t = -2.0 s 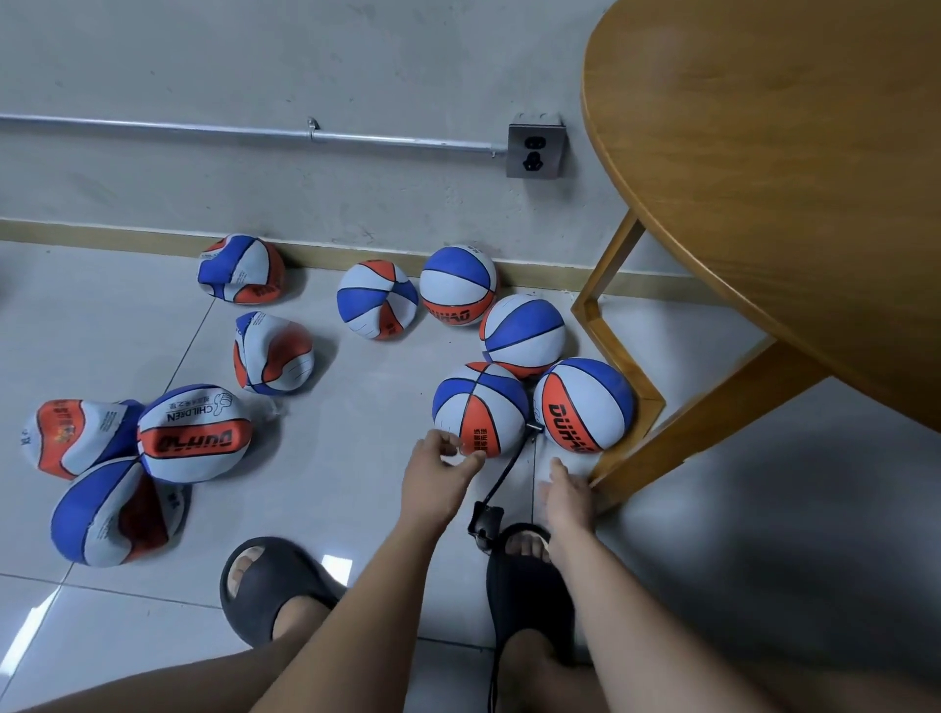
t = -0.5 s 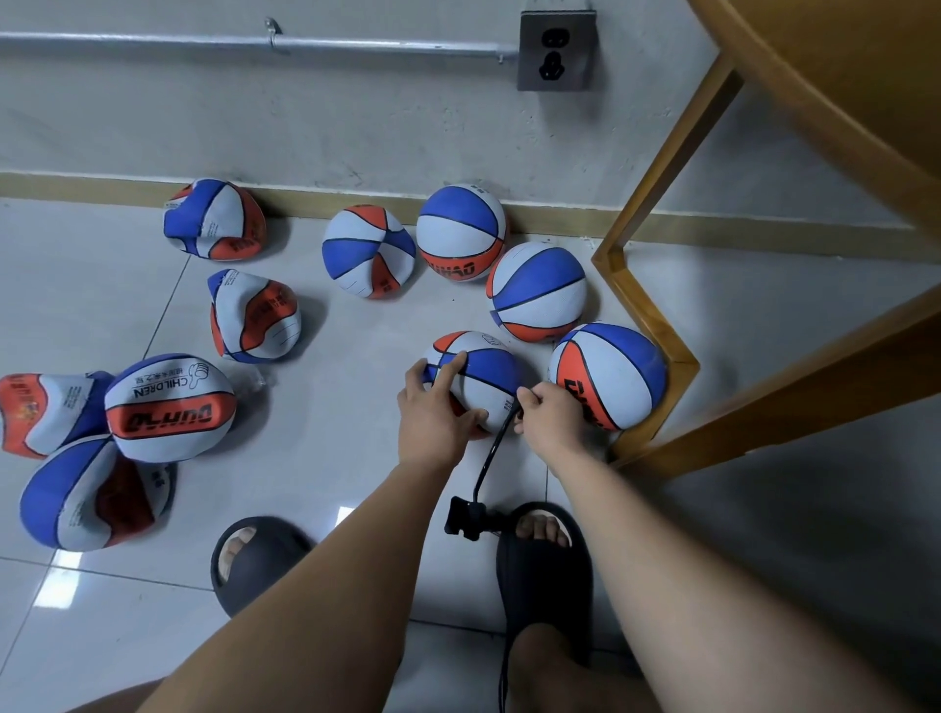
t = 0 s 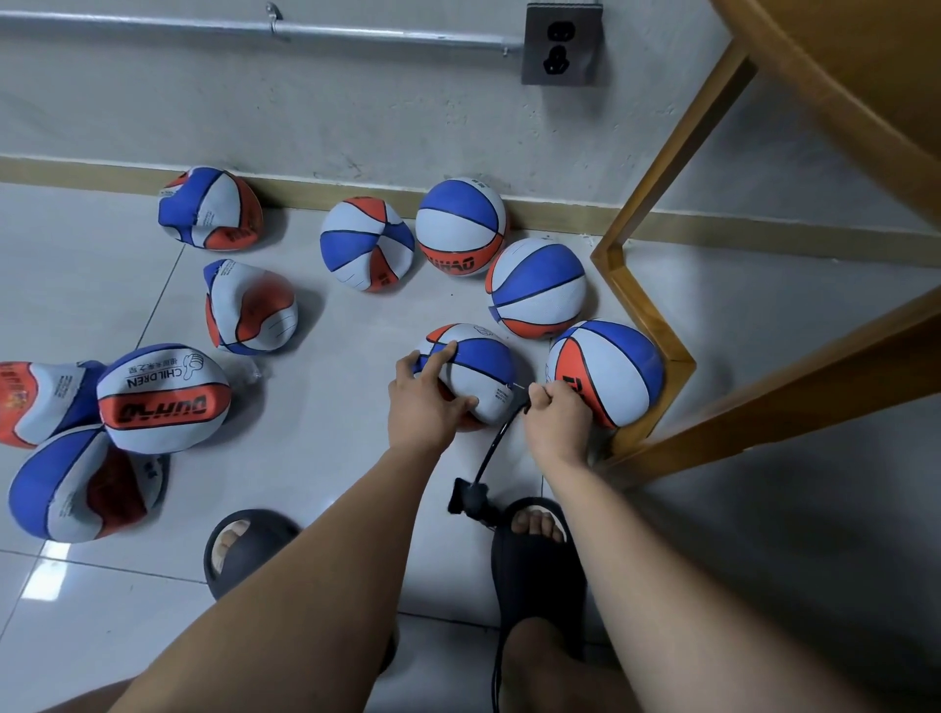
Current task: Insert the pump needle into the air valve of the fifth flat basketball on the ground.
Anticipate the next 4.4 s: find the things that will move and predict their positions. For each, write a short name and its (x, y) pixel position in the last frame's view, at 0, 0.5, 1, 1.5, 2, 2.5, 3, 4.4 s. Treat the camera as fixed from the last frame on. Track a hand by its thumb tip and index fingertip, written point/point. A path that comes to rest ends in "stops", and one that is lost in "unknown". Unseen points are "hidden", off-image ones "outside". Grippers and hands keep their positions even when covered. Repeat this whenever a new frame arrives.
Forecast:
red, white and blue basketball: (82, 484) (82, 484) (82, 484) (82, 484) (65, 482) (77, 532) (179, 451) (232, 383)
left hand: (473, 398)/(451, 346) (408, 369)/(395, 342) (228, 386)/(230, 370) (129, 447)/(115, 419) (61, 481)/(4, 472) (84, 539)/(6, 533) (197, 512)/(114, 455) (174, 440)/(153, 401)
right hand: (540, 390)/(538, 409) (482, 392)/(491, 400) (465, 396)/(473, 382) (291, 406)/(293, 386) (156, 485)/(166, 471) (134, 514)/(152, 499) (226, 395)/(245, 435) (297, 357)/(291, 363)

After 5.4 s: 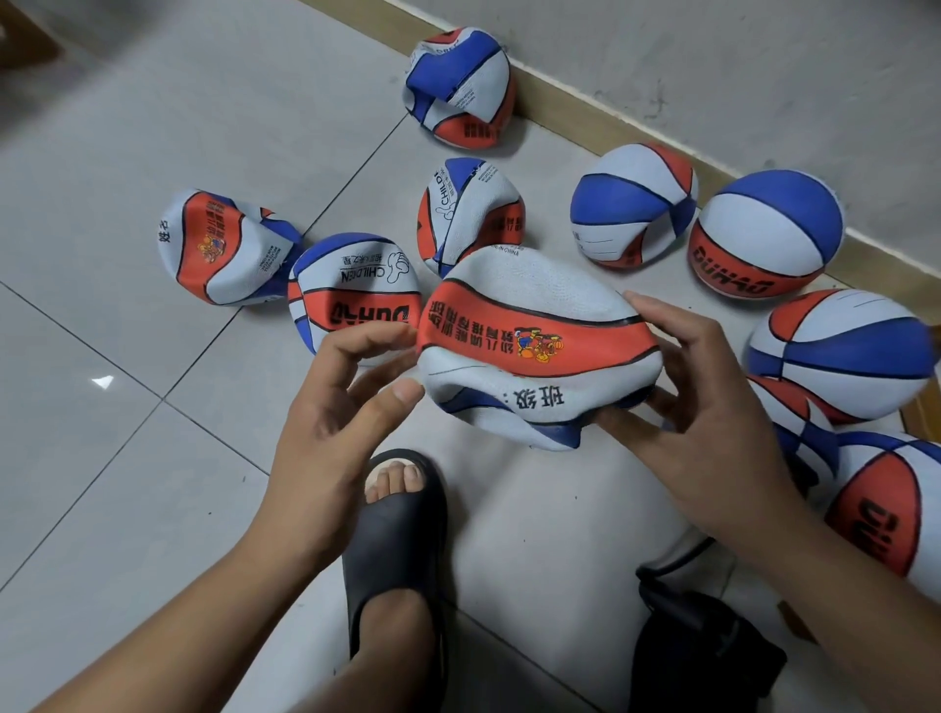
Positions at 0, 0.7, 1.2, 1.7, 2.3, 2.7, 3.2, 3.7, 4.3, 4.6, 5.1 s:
red, white and blue basketball: (538, 345) (510, 392) (535, 373) (496, 349) (517, 363) (514, 357) (541, 366) (538, 385) (507, 405) (516, 415) (532, 419)
left hand: (412, 385)/(405, 343) (428, 358)/(422, 313) (434, 375)/(434, 316) (385, 333)/(400, 342) (392, 347)/(411, 314) (393, 345)/(410, 315) (410, 366)/(423, 332) (447, 394)/(440, 341) (504, 432)/(464, 349) (512, 430)/(489, 358) (528, 431)/(509, 355)
right hand: (593, 418)/(630, 315) (596, 415)/(591, 352) (655, 353)/(622, 368) (601, 391)/(580, 339) (646, 342)/(598, 332) (630, 360)/(605, 302) (664, 343)/(608, 331) (640, 354)/(592, 351) (554, 385)/(533, 395) (561, 411)/(549, 407) (858, 475)/(866, 466)

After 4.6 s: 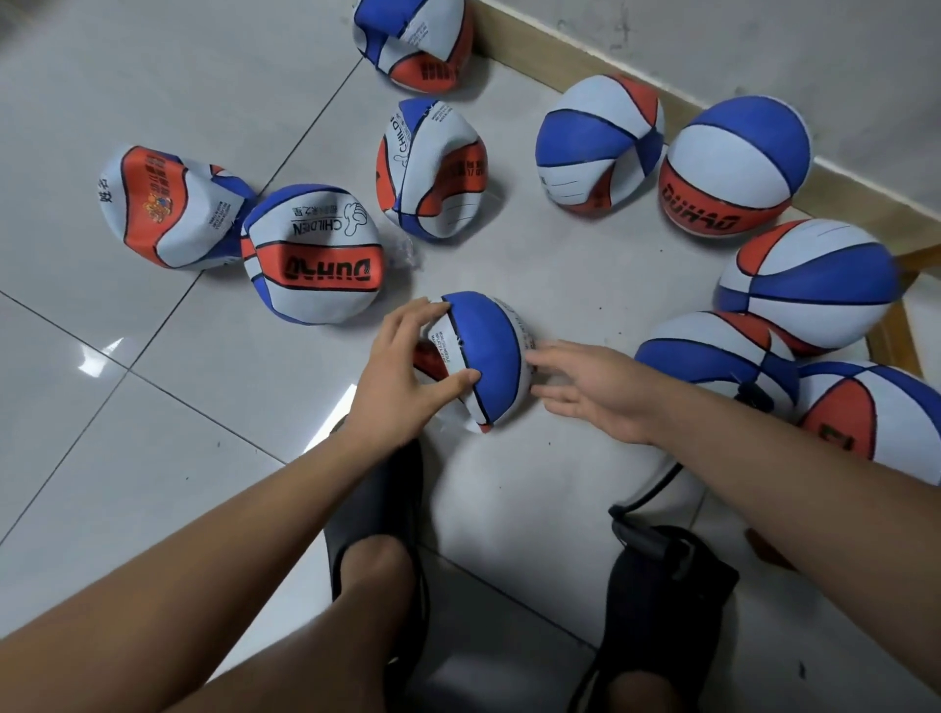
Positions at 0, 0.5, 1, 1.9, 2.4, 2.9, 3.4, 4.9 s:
red, white and blue basketball: (476, 359) (485, 359) (498, 358) (525, 376) (523, 377) (524, 380) (520, 378) (521, 388)
left hand: (476, 376)/(450, 306) (492, 376)/(469, 301) (510, 379)/(488, 300) (534, 410)/(546, 333) (540, 410)/(546, 338) (532, 389)/(516, 329) (524, 381)/(510, 327) (503, 380)/(510, 337)
right hand: (525, 355)/(515, 354) (808, 395)/(818, 388) (727, 394)/(725, 404) (578, 402)/(582, 406) (566, 401)/(581, 403) (561, 396)/(568, 418) (539, 385)/(559, 391) (556, 396)/(575, 422)

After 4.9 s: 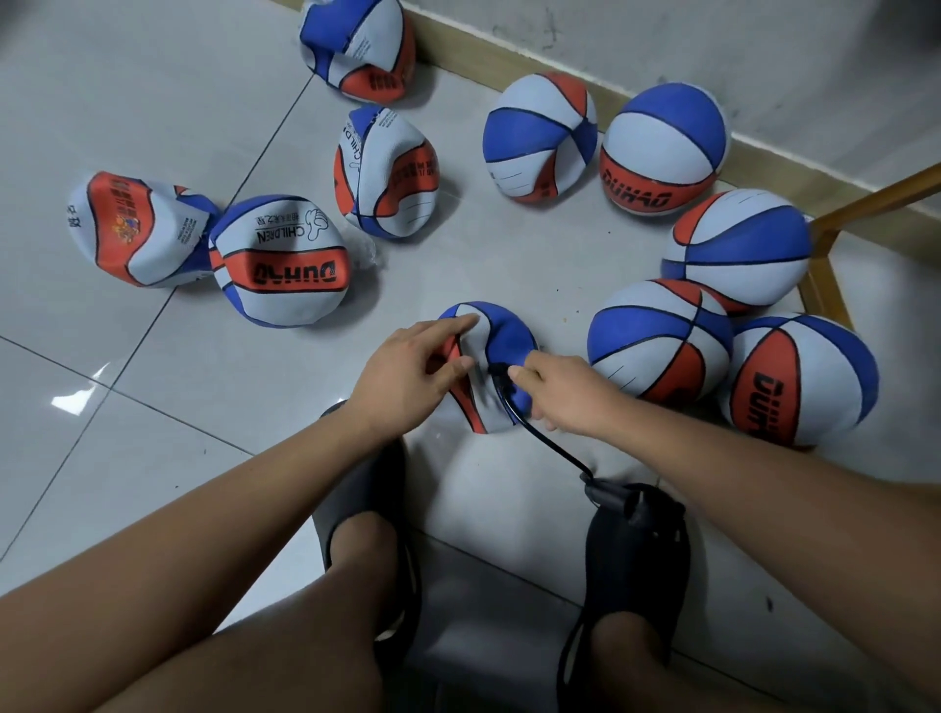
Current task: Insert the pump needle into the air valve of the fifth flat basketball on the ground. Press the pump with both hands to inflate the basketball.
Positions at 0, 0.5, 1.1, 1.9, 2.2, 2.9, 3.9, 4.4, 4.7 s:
black hand pump with hose: (623, 500) (665, 546) (668, 549) (597, 527) (649, 543) (621, 499) (631, 473) (622, 477) (627, 463)
left hand: (466, 358)/(470, 318) (457, 326)/(468, 314) (668, 533)/(665, 510) (605, 518)/(605, 518) (662, 505)/(645, 506) (635, 493)/(625, 505) (635, 506)/(642, 502) (634, 491)/(644, 491) (639, 490)/(656, 458)
right hand: (517, 369)/(537, 392) (662, 389)/(666, 395) (700, 542)/(688, 520) (614, 509)/(619, 519) (692, 500)/(684, 515) (653, 493)/(647, 506) (687, 447)/(680, 455) (660, 461)/(653, 474) (692, 404)/(677, 421)

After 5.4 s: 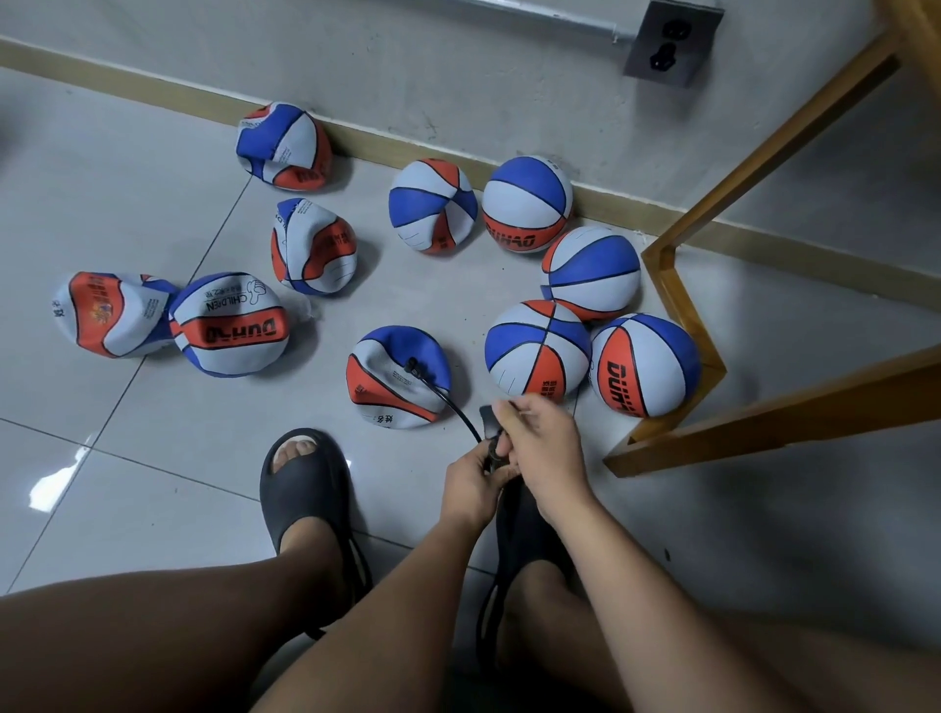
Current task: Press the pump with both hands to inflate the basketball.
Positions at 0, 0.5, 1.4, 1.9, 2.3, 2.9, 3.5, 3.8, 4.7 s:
black hand pump with hose: (491, 444) (499, 454) (502, 463) (511, 449) (512, 474) (512, 469) (514, 484) (510, 450) (505, 465)
left hand: (511, 474)/(510, 468) (514, 476)/(512, 475) (499, 478)/(497, 475) (511, 381)/(498, 407) (515, 453)/(502, 468) (506, 430)/(511, 446) (506, 459)/(505, 473) (495, 443)/(507, 444) (496, 429)/(500, 432)
right hand: (498, 402)/(496, 416) (510, 428)/(506, 436) (509, 434)/(510, 445) (531, 369)/(529, 401) (524, 448)/(521, 465) (535, 426)/(534, 438) (524, 453)/(520, 468) (519, 437)/(520, 442) (522, 420)/(520, 441)

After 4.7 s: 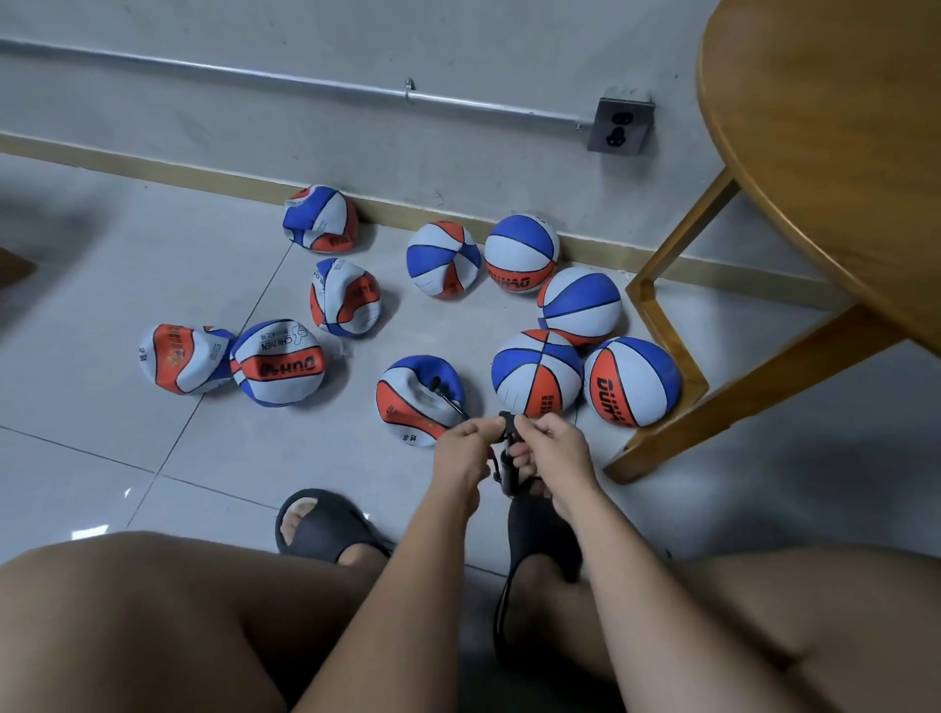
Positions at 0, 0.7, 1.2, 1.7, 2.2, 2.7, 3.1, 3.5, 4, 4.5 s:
black hand pump with hose: (509, 459) (515, 460) (514, 470) (513, 464) (507, 471) (510, 463) (509, 465) (511, 484) (510, 458) (511, 479)
left hand: (500, 429)/(504, 432) (515, 429)/(509, 434) (507, 460)/(500, 465) (513, 431)/(500, 455) (505, 446)/(495, 452) (505, 430)/(496, 433) (510, 432)/(496, 437) (512, 468)/(500, 480) (508, 420)/(490, 425) (509, 467)/(498, 477)
right hand: (521, 420)/(521, 438) (527, 420)/(533, 448) (518, 446)/(518, 469) (522, 426)/(518, 449) (515, 442)/(510, 462) (522, 427)/(517, 449) (519, 428)/(515, 449) (522, 464)/(515, 481) (520, 420)/(516, 436) (519, 467)/(516, 484)

